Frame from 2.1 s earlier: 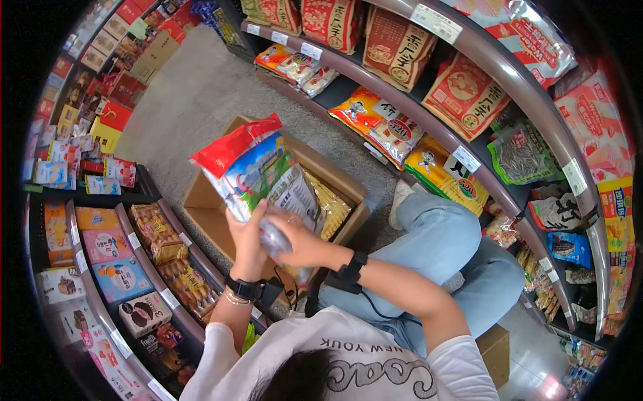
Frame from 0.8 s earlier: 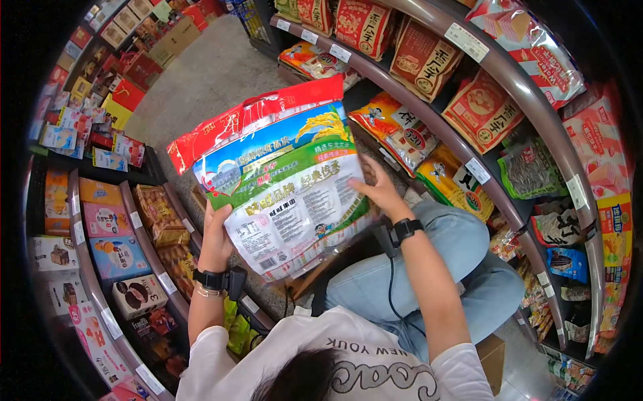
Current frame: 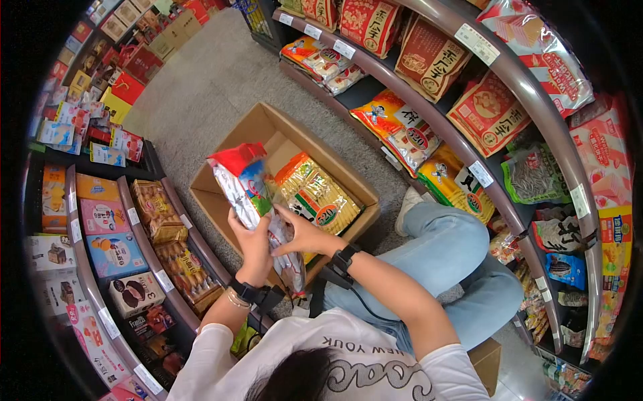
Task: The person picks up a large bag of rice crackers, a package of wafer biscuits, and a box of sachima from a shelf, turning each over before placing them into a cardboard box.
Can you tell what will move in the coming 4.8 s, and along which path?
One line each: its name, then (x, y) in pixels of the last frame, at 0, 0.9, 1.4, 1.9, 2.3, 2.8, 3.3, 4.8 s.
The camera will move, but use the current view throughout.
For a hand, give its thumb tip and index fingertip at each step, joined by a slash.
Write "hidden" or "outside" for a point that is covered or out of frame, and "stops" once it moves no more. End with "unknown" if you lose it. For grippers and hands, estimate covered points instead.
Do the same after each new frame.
large orange rice cracker bag: (256, 211) (298, 194) (296, 196) (292, 203) (287, 204) (297, 210) (296, 204) (414, 280)
left hand: (266, 215)/(238, 204) (305, 196)/(306, 195) (280, 202)/(287, 205) (264, 219)/(275, 230) (263, 220)/(274, 233) (279, 233)/(286, 241) (303, 238)/(303, 227) (470, 165)/(469, 154)
right hand: (275, 256)/(275, 204) (328, 206)/(330, 182) (322, 214)/(333, 184) (315, 215)/(319, 188) (313, 215)/(310, 187) (334, 222)/(334, 216) (335, 203)/(334, 201) (539, 213)/(539, 198)

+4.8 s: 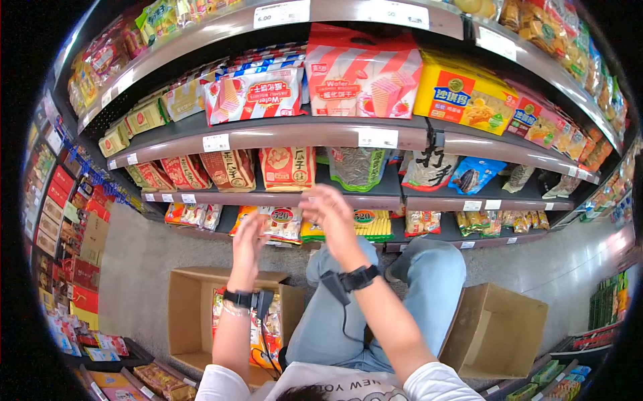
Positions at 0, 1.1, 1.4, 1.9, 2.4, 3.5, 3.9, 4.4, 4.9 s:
pink striped wafer bag with handle: (362, 75) (361, 76) (355, 72) (357, 192) (342, 240) (337, 231) (343, 231) (362, 230) (355, 245)
left hand: (253, 222)/(258, 214) (339, 101)/(309, 81) (333, 110)/(297, 86) (316, 219)/(297, 185) (303, 253)/(292, 227) (323, 251)/(305, 222) (325, 248)/(319, 230) (356, 266)/(361, 247) (309, 237)/(284, 209)
right hand: (317, 200)/(311, 190) (396, 101)/(409, 83) (401, 112)/(420, 85) (407, 216)/(417, 187) (386, 258)/(393, 232) (358, 249)/(376, 212) (357, 254)/(364, 221) (364, 264)/(405, 227) (375, 277)/(399, 226)

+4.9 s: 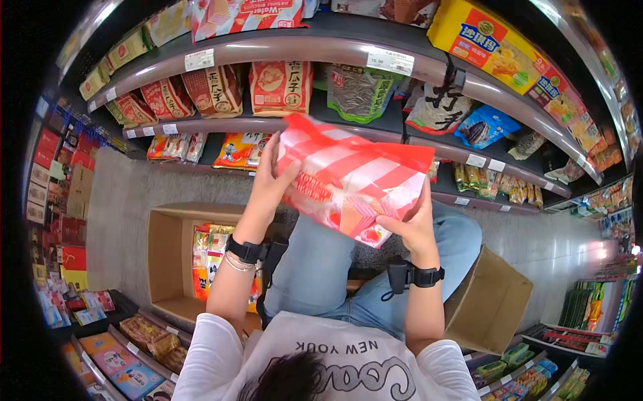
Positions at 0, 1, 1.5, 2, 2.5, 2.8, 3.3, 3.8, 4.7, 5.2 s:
pink striped wafer bag with handle: (352, 180) (205, 237) (181, 249) (192, 240) stops
left hand: (301, 165)/(275, 131) (165, 248)/(165, 242) (157, 248)/(159, 247) (173, 242)/(173, 241) (185, 259)/(183, 257) (185, 302)/(173, 307) (206, 310)/(205, 312) (204, 261)/(187, 265) (246, 10)/(219, 1) (211, 25)/(193, 20)
right hand: (377, 220)/(410, 165) (206, 235)/(198, 208) (214, 230)/(216, 220) (216, 228)/(219, 219) (223, 215)/(227, 205) (241, 222)/(244, 211) (251, 231)/(257, 221) (240, 212)/(246, 202) (334, 19)/(337, 5) outside

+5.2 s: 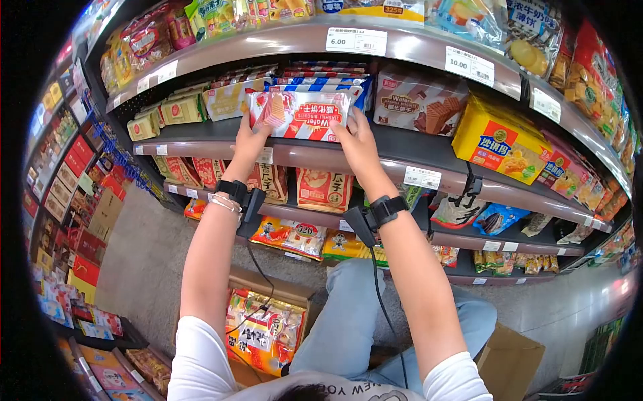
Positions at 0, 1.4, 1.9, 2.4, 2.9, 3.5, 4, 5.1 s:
red and silver wafer pack: (299, 115) (319, 275) (332, 276) (327, 277) (335, 256) (268, 283) (228, 294) (189, 339)
left hand: (266, 123)/(248, 111) (276, 292)/(271, 268) (285, 281)/(277, 266) (280, 275)/(284, 267) (290, 278)/(301, 270) (249, 281)/(254, 266) (188, 297)/(204, 283) (185, 343)/(176, 345)
right hand: (333, 123)/(348, 107) (366, 279)/(370, 255) (394, 281)/(376, 275) (372, 284)/(373, 277) (343, 275)/(363, 250) (287, 303)/(287, 269) (271, 305)/(265, 289) (255, 311)/(252, 302)

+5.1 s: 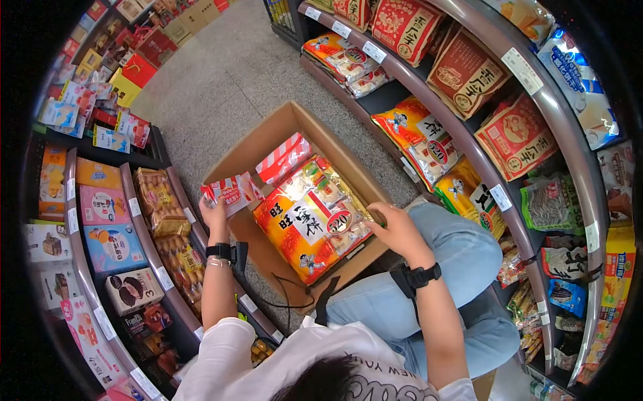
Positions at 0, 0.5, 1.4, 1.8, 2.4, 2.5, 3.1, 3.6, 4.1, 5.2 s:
red and silver wafer pack: (231, 192) (247, 178) (245, 183) (242, 187) (244, 199) stops
blue and white wafer pack: (580, 85) (580, 85) (580, 85) (580, 85) (580, 85) (580, 85) (584, 92) (574, 87) (595, 116) (501, 251)
left hand: (224, 196)/(208, 193) (251, 177)/(241, 178) (242, 192)/(230, 187) (236, 198)/(226, 192) (324, 127)/(322, 115) (376, 110)/(375, 96) (565, 64)/(548, 32) (560, 74)/(542, 39) (594, 89)/(579, 61) (498, 267)/(499, 229)
right hand: (368, 223)/(370, 208) (372, 220)/(374, 208) (371, 220)/(373, 208) (375, 216)/(377, 205) (401, 201)/(400, 195) (423, 196)/(421, 190) (613, 155)/(617, 153) (598, 132)/(607, 147) (627, 202)/(628, 192) (510, 299)/(527, 286)

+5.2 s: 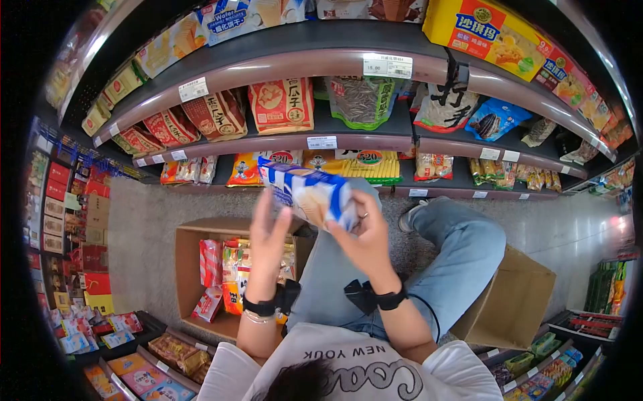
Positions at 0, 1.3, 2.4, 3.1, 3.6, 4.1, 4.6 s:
blue and white wafer pack: (306, 193) (288, 186) (268, 222) (205, 286) (190, 308) (197, 301) (199, 299)
left hand: (291, 215)/(269, 191) (241, 227)/(247, 211) (215, 235)/(210, 219) (170, 294)/(190, 282) (185, 316)/(181, 311) (195, 305)/(193, 304) (197, 300)/(198, 304)
right hand: (331, 223)/(346, 193) (286, 227)/(305, 187) (299, 221)/(318, 174) (222, 274)/(218, 269) (232, 282)/(224, 272) (238, 267)/(234, 258) (240, 266)/(236, 256)

